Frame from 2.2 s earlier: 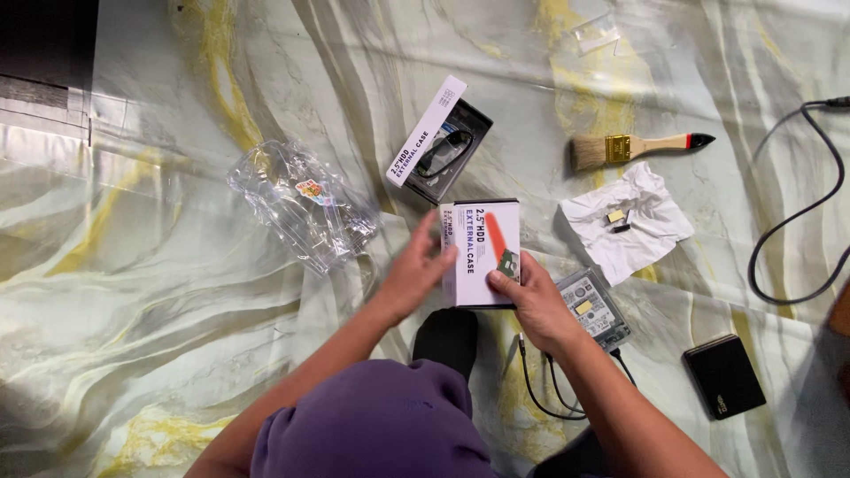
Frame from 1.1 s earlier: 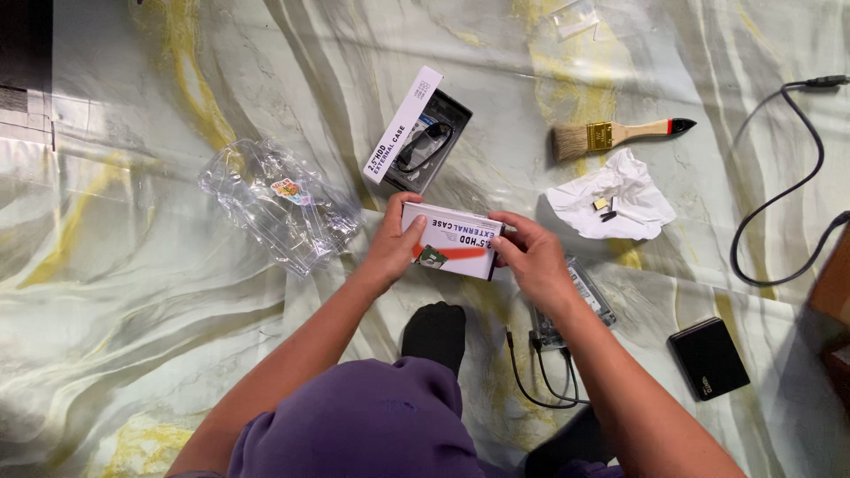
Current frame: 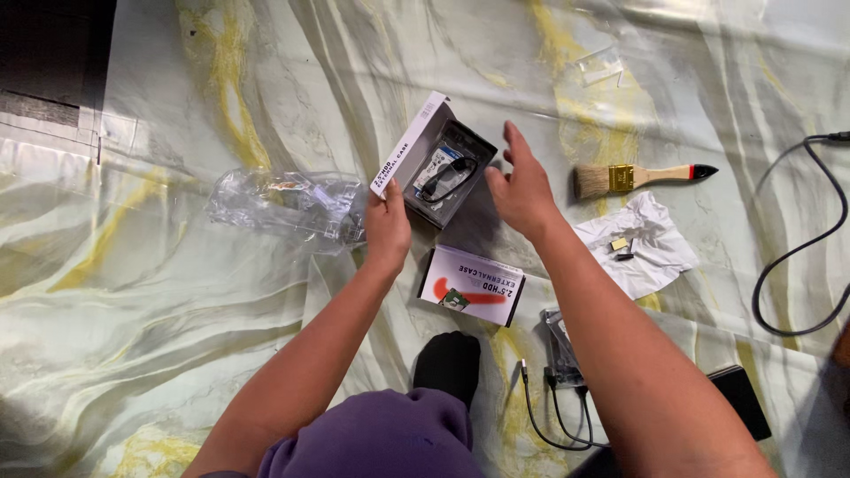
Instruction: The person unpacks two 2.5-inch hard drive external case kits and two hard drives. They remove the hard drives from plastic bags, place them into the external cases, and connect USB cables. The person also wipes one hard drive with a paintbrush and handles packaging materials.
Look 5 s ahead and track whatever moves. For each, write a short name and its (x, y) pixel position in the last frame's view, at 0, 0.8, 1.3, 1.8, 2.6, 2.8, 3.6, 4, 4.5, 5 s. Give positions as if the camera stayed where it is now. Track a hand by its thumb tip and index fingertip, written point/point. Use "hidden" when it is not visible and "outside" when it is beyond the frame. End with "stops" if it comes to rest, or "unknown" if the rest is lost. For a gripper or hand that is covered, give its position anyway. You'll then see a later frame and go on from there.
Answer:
white 2.5-inch HDD case box: (434, 161) (520, 187) (536, 191) (556, 208) (510, 265) (510, 267) (509, 269) (505, 272) (500, 270) (474, 231)
left hand: (392, 175)/(399, 181) (460, 184)/(469, 140) (458, 186)/(486, 159) (484, 224)/(487, 206) (493, 225)/(492, 188) (488, 230)/(483, 194) (493, 237)/(479, 196) (494, 240)/(479, 203) (487, 230)/(474, 196) (445, 186)/(442, 185)
right hand: (487, 168)/(504, 121) (559, 199)/(572, 162) (635, 180)/(581, 167) (630, 185)/(578, 173) (539, 250)/(543, 216) (547, 248)/(553, 224) (550, 244)/(551, 234) (546, 242)/(547, 235) (543, 238)/(541, 217) (506, 289)/(509, 274)

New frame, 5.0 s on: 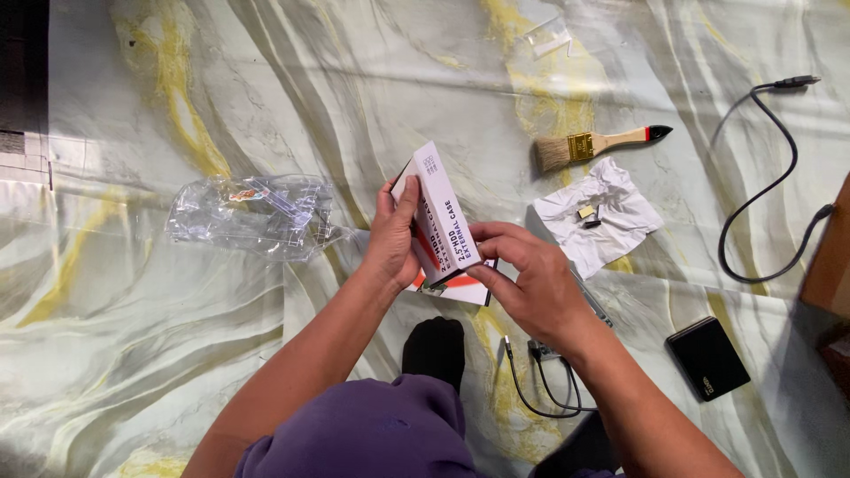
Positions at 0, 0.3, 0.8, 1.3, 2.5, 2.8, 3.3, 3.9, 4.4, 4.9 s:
white 2.5-inch HDD case box: (436, 219) (432, 219) (453, 227) (444, 273) (426, 233) stops
clear drive enclosure with yellow pad and cable: (601, 312) (601, 312) (601, 312) (601, 312) (575, 354) (536, 375) (412, 220) (391, 213) stops
clear HGST drive enclosure with cable: (552, 323) (552, 323) (552, 323) (552, 323) (552, 323) (552, 323) (543, 319) (539, 310) (530, 301) (525, 291)
left hand: (408, 178)/(409, 177) (406, 179)/(413, 179) (434, 195)/(414, 182) (414, 291)/(400, 266) (523, 356)/(539, 303) (487, 366)/(494, 347) (369, 218)/(380, 211) (360, 231)/(371, 216) (357, 237)/(351, 224) (317, 228)/(325, 222)
right hand: (476, 272)/(476, 257) (469, 272)/(471, 257) (470, 265)/(496, 229) (473, 268)/(480, 242) (561, 365)/(566, 345) (549, 365)/(549, 356) (530, 340)/(571, 316) (546, 322)/(564, 305) (547, 302)/(535, 296) (547, 279)/(530, 284)

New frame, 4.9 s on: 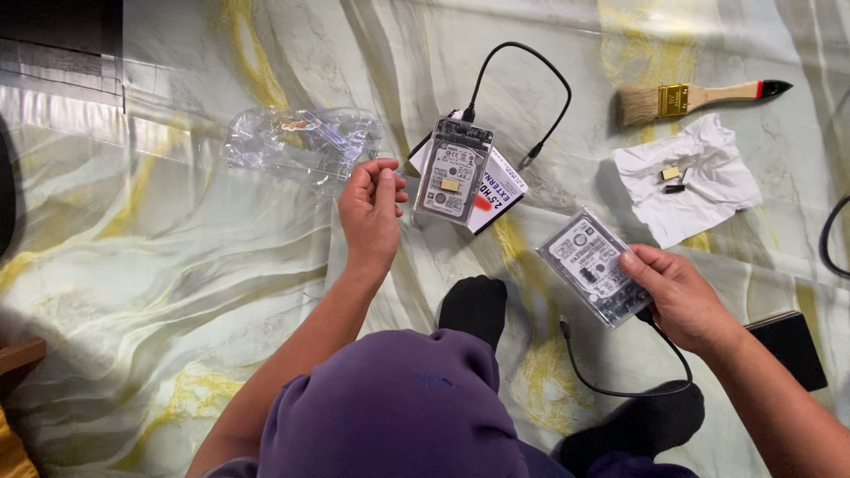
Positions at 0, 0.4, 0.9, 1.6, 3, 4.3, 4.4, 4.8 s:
clear HGST drive enclosure with cable: (596, 268) (590, 270) (592, 274) (590, 265) (569, 264) (570, 238) (562, 240) (555, 250)
crumpled white tissue: (687, 179) (687, 179) (687, 179) (687, 179) (691, 175) (727, 211) (724, 213) (744, 222)
left hand: (387, 172)/(395, 168) (363, 175)/(394, 180) (468, 230)/(479, 232) (531, 256)/(544, 223) (542, 276)/(537, 259) (539, 258)/(537, 238) (535, 259)/(534, 238) (531, 266)/(532, 246)
right hand: (625, 257)/(603, 262) (624, 258)/(602, 266) (620, 262)/(596, 266) (631, 253)/(599, 258) (659, 209)/(654, 170) (730, 231)/(730, 198) (740, 226)/(740, 195) outside

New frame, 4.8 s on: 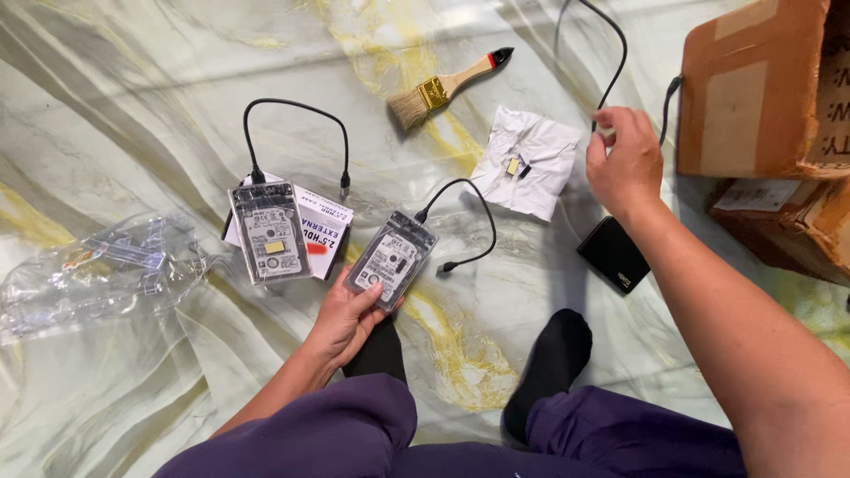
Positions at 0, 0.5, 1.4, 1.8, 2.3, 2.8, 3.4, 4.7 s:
clear HGST drive enclosure with cable: (392, 260) (393, 273) (400, 263) (404, 262) (408, 223) (394, 198) (392, 204) (358, 185)
clear plastic enclosure lid: hidden hidden hidden hidden hidden hidden (380, 225) (376, 251)
wooden-handled paintbrush: (449, 88) (449, 88) (514, 147) (521, 132) (506, 151) stops
left hand: (380, 284)/(377, 263) (381, 292)/(378, 275) (386, 283)/(384, 266) (397, 291)/(388, 268) (406, 264)/(390, 222) (366, 176)/(386, 200) (372, 180)/(387, 193) (274, 153)/(380, 132)
right hand: (596, 137)/(598, 119) (537, 129)/(537, 112) (516, 181)/(533, 141) (524, 170)/(517, 135) (418, 214)/(412, 226) (404, 165)/(398, 194) (401, 179)/(404, 201) (422, 232)/(417, 233)

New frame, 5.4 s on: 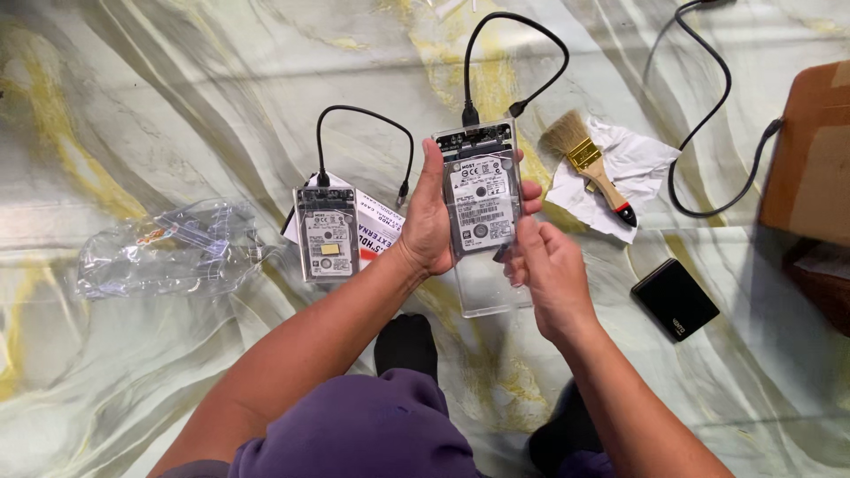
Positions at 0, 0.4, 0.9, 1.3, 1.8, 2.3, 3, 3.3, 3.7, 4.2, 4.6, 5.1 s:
clear HGST drive enclosure with cable: (479, 190) (466, 181) (411, 148) (352, 129) (350, 133) (364, 140) (359, 165) (363, 159) (363, 154) (415, 147) (415, 141) (422, 151)
clear plastic enclosure lid: (490, 259) (483, 282) (529, 295) (543, 292) stops
wooden-handled paintbrush: (592, 169) (592, 169) (592, 169) (589, 176) (579, 169) (578, 167) (578, 167) (581, 159) (627, 132) (506, 203) (535, 142) (484, 111)
black external drive case: (675, 300) (675, 300) (675, 300) (675, 300) (675, 300) (664, 297) (628, 132) stops
left hand: (421, 144)/(516, 154) (402, 131)/(501, 140) (349, 109)/(447, 105) (276, 82)/(392, 70) (277, 91)/(380, 82) (302, 95)/(399, 91) (294, 121)/(386, 115) (300, 117)/(393, 112) (295, 111)/(392, 103) (357, 103)/(441, 103) (358, 99)/(439, 94) (365, 105)/(444, 92)
right hand: (528, 219)/(514, 244) (501, 256)/(494, 239) (533, 282)/(548, 269) (599, 217)/(616, 205) (596, 207)/(609, 186) (631, 323)/(679, 273) (603, 169)/(635, 134) (594, 190)/(611, 181) (643, 171)/(654, 166) (567, 222)/(559, 192) (611, 163)/(613, 124) (550, 86)/(553, 62)

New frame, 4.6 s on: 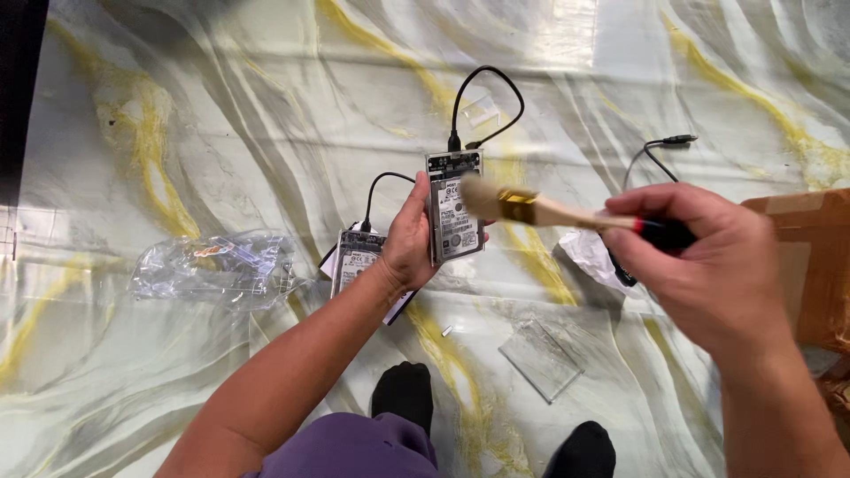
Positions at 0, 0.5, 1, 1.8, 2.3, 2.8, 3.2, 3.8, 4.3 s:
clear HGST drive enclosure with cable: (456, 207) (460, 215) (453, 209) (434, 197) (449, 207) (468, 227) (445, 204) (470, 241) (479, 257)
wooden-handled paintbrush: (558, 215) (528, 187) (624, 157) (540, 258) (610, 208) (544, 200) (468, 328) (601, 241) (550, 223)
left hand: (419, 169)/(478, 176) (425, 174)/(483, 175) (414, 176)/(476, 180) (387, 162)/(456, 158) (404, 169)/(474, 176) (429, 183)/(491, 188) (404, 171)/(472, 176) (435, 200)/(495, 209) (446, 211)/(505, 224)
right hand: (614, 235)/(615, 209) (578, 175)/(581, 161) (641, 150)/(660, 153) (564, 272)/(568, 257) (635, 213)/(643, 204) (592, 197)/(599, 190) (492, 356)/(489, 330) (611, 247)/(618, 238) (586, 234)/(590, 217)

